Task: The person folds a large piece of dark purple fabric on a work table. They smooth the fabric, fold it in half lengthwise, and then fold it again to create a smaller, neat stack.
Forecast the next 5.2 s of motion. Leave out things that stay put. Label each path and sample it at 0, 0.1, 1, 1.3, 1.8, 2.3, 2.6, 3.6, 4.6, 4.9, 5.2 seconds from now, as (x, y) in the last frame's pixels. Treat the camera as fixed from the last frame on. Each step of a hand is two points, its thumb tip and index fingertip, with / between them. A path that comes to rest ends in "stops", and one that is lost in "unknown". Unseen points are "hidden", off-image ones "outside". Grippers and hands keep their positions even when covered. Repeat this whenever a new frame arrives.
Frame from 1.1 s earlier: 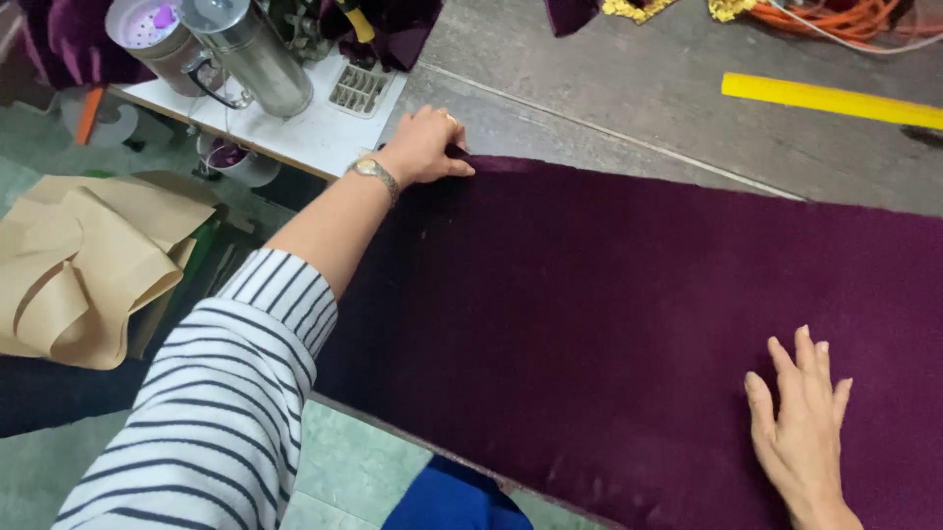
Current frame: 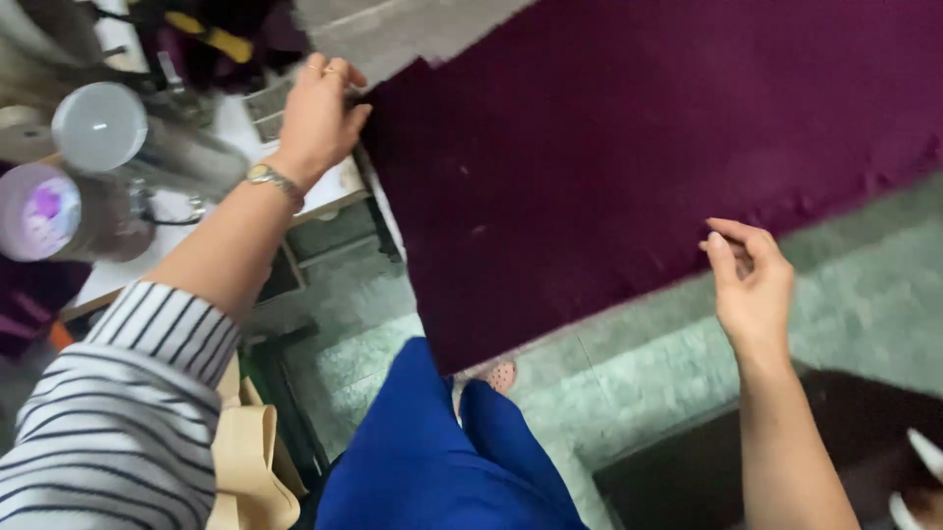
large dark purple velvet fabric: (648, 147) (647, 159) (637, 147) (648, 130) (573, 172) (549, 169) (556, 170) (546, 174) outside outside outside
left hand: (364, 110)/(359, 86) (379, 112)/(377, 87) (395, 100)/(383, 95) (394, 88)/(385, 79) (416, 113)/(389, 76) (415, 112)/(396, 98) (409, 110)/(399, 85) (405, 121)/(402, 86) (468, 141)/(452, 102) (557, 140)/(549, 106) (632, 83)/(623, 30)
right hand: (717, 236)/(711, 223) (718, 264)/(711, 253) (593, 343)/(583, 340) (577, 341)/(565, 345) (571, 336)/(555, 347) (497, 344)/(493, 356) (495, 359)/(495, 366) (491, 361)/(494, 369) (832, 267)/(818, 270) (839, 129)/(833, 115) (722, 44)/outside

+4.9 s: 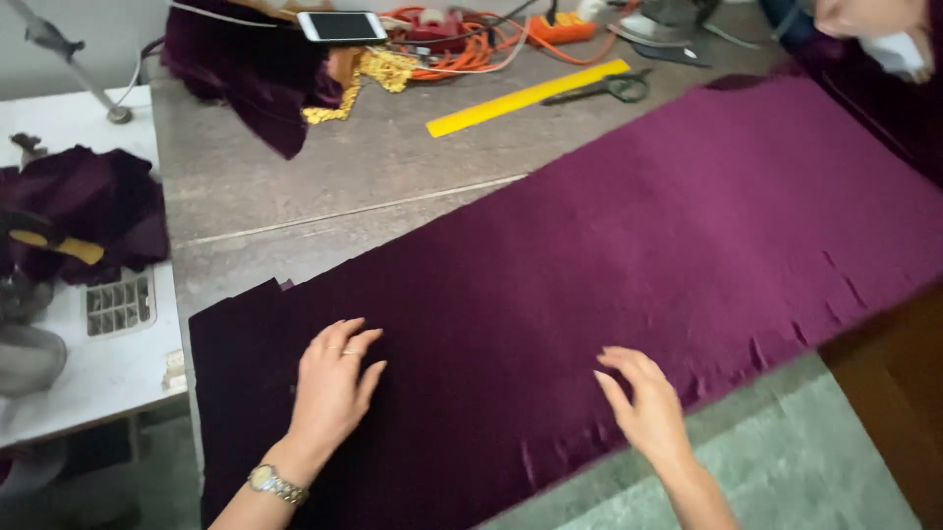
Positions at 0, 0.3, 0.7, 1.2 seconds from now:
large dark purple velvet fabric: (582, 287) (566, 259) (546, 223) (546, 218)
left hand: (381, 362)/(376, 332) (452, 317)/(444, 278) (466, 314)/(459, 271) (475, 313)/(464, 300)
right hand: (601, 376)/(598, 362) (518, 298)/(514, 256) (521, 305)/(514, 263) (532, 294)/(537, 285)

